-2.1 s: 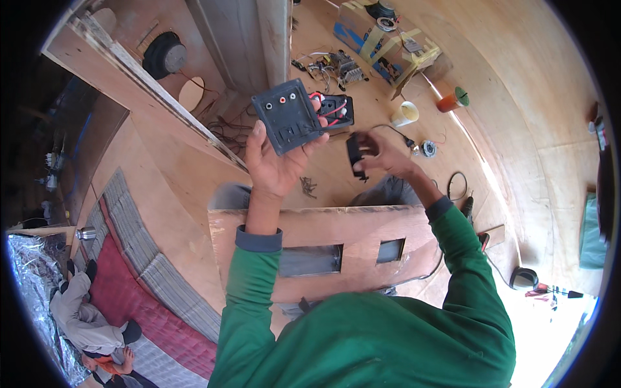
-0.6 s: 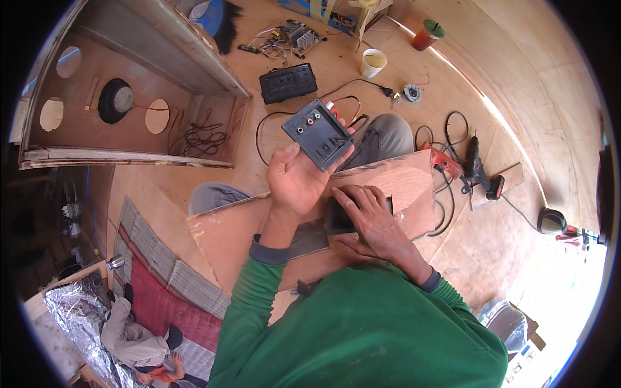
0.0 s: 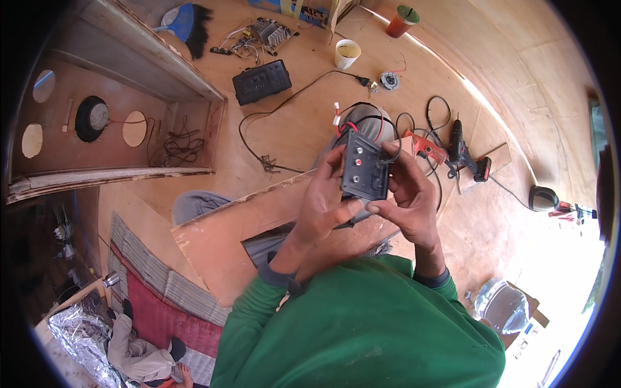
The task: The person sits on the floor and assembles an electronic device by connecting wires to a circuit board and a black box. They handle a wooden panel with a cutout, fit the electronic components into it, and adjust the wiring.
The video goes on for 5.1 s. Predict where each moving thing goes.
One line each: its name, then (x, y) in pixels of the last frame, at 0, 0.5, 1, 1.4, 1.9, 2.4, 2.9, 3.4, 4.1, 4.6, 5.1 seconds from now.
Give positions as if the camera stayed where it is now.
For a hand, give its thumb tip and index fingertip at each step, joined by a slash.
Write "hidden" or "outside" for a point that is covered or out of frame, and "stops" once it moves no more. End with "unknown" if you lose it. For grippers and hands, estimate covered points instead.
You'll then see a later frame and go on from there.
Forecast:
black socket plate with circuit board and wires: (366, 167) (454, 175) hidden (594, 249) (456, 236) (452, 257) (444, 265) (406, 260) (409, 264) (440, 278) (449, 211)
small open black plastic cover: (329, 211) (335, 211) (335, 211) (335, 211) (335, 211) (335, 211) (335, 211) (363, 217) (366, 230) (362, 236) (362, 236)
wooden panel with two cutouts: (291, 225) (291, 225) (291, 225) (291, 225) (291, 225) (291, 225) (308, 224) (326, 212) (326, 212) (320, 220) (320, 225)
left hand: (357, 203)/(350, 145) (351, 187)/(341, 168) (339, 140)/(326, 134) (381, 99)/(366, 96) (390, 134)/(391, 118) (346, 168)/(343, 141) (328, 235)/(327, 190) (374, 233)/(381, 227) (361, 206)/(364, 214) (338, 170)/(320, 170) (343, 175)/(327, 174)
right hand: (366, 208)/(386, 141) (464, 226)/(455, 132) unknown

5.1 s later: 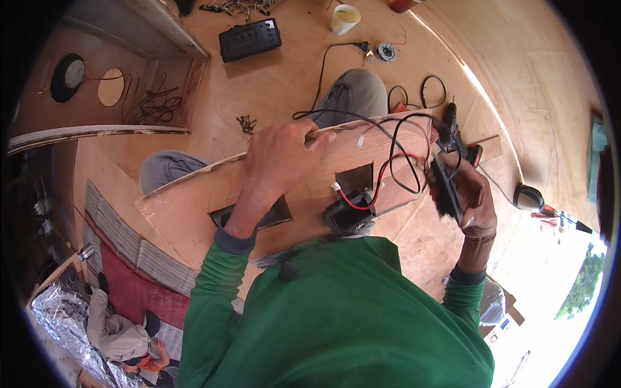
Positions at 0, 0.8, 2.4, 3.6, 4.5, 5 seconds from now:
black socket plate with circuit board and wires: (445, 190) (429, 210) (351, 210) (351, 189) (352, 193) (357, 197)
left hand: (330, 138)/(311, 136) (326, 136)/(308, 136) (320, 148)/(303, 148) (323, 152)/(297, 141) stops
right hand: (464, 231)/(437, 155) (437, 242)/(436, 172) (368, 235)/(366, 183) (358, 215)/(349, 166) (361, 218)/(357, 169) (362, 224)/(355, 174)

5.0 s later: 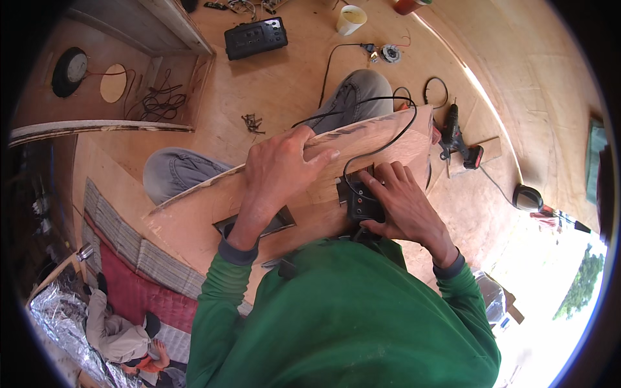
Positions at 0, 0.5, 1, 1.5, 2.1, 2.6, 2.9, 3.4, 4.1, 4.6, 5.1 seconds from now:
black socket plate with circuit board and wires: (366, 197) (358, 190) (348, 182) (348, 180) (345, 179) (346, 176) stops
small open black plastic cover: (367, 234) (367, 234) (367, 234) (367, 234) (367, 234) (367, 234) (368, 219) (423, 96) (304, 58) (315, 61) (315, 61)
wooden panel with two cutouts: (307, 194) (305, 194) (300, 189) (298, 184) (296, 187) (298, 188) (289, 187) stops
left hand: (333, 154)/(305, 140) (328, 153)/(301, 140) (315, 141)/(292, 139) (312, 147)/(289, 140) (311, 157)/(292, 138) (307, 153)/(294, 121) (320, 176)/(314, 130) (295, 158)/(288, 133) (337, 204)/(334, 170) (349, 196)/(339, 163) (348, 193)/(335, 163)
right hand: (369, 223)/(363, 174) (367, 213)/(357, 171) (354, 201)/(349, 160) (367, 187)/(371, 173) (361, 177)/(365, 172) (369, 204)/(391, 190) (345, 229)/(382, 204) (389, 105)/(430, 76) (296, 69)/(304, 41) (373, 155)/(377, 154) (360, 160)/(366, 161)

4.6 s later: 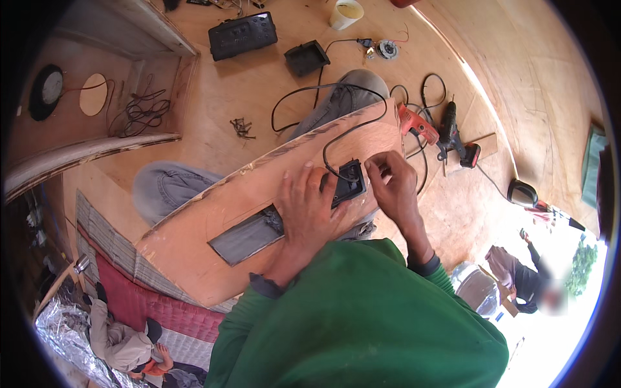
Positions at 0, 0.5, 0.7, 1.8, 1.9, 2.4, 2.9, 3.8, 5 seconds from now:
black socket plate with circuit board and wires: (343, 183) (343, 182) (346, 183) (340, 183) (339, 183) (342, 184) (340, 183) (323, 127) (327, 140)
wooden panel with two cutouts: (279, 199) (279, 199) (279, 199) (279, 199) (279, 199) (279, 199) (279, 199) (299, 166) (296, 126)
left hand: (344, 203)/(334, 170) (344, 199)/(330, 171) (342, 199)/(329, 170) (334, 211)/(323, 177) (332, 210)/(322, 176) (331, 210)/(323, 177) (316, 196)/(301, 159) (271, 127)/(243, 106) (272, 155)/(211, 137)
right hand: (370, 161)/(374, 160) (356, 167)/(362, 167) (356, 167)/(361, 163) (359, 170)/(359, 164) (358, 169)/(358, 163) (372, 150)/(375, 146) (370, 98)/(375, 93) (357, 131)/(420, 110) (355, 154)/(385, 117)

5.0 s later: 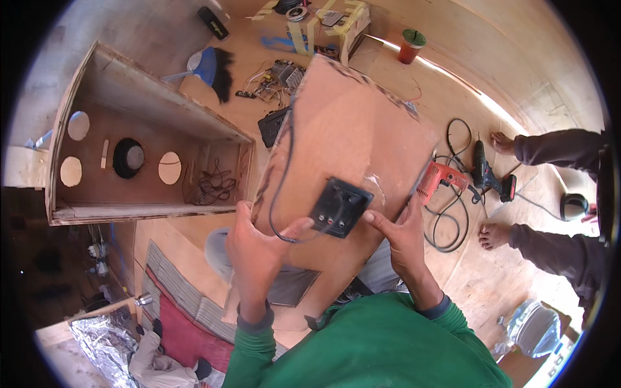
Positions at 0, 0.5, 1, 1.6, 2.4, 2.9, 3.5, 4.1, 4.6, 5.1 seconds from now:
black socket plate with circuit board and wires: (340, 208) (351, 234) (361, 242) (369, 251) (342, 225) (338, 215) (336, 213) (341, 212) (342, 219) (320, 215)
wooden panel with two cutouts: (325, 199) (339, 222) (346, 233) (351, 242) (335, 236) (324, 240) (326, 235) (329, 234) (328, 240) (314, 232)
left hand: (305, 222)/(263, 210) (331, 250)/(281, 235) (341, 272)/(291, 242) (343, 269)/(296, 256) (324, 230)/(290, 214) (325, 205)/(293, 192) (325, 192)/(291, 179) (325, 209)/(294, 187) (321, 226)/(292, 197) (298, 214)/(276, 203)
right hand: (365, 215)/(396, 179) (366, 233)/(392, 205) (379, 242)/(400, 212) (384, 252)/(406, 220) (362, 227)/(389, 214) (358, 207)/(384, 205) (358, 200)/(378, 200) (359, 217)/(386, 203) (353, 229)/(393, 209) (354, 216)/(370, 196)

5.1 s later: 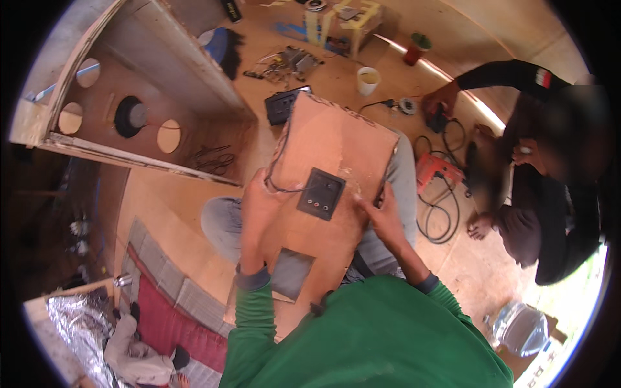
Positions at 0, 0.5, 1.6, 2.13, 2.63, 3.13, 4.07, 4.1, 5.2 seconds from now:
black socket plate with circuit board and wires: (320, 194) (320, 194) (340, 193) (329, 197) (323, 198) (314, 206) (415, 241) (420, 243) (410, 253)
wooden panel with two cutouts: (313, 209) (315, 207) (321, 214) (319, 202) (319, 206) (319, 208) (380, 249) stops
left hand: (301, 186)/(278, 176) (292, 167)/(279, 172) (314, 191)/(284, 170) (310, 189)/(282, 166) (303, 199)/(278, 169) (299, 203)/(272, 175) (356, 322)/(347, 277) (356, 324)/(350, 280) (326, 339)/(324, 282)
right hand: (356, 193)/(370, 178) (389, 200)/(394, 182) (344, 248)/(341, 222) (365, 193)/(365, 175) (359, 196)/(404, 176) (337, 198)/(384, 178) (392, 137)/(382, 110) (394, 128)/(380, 108) (402, 117)/(393, 115)

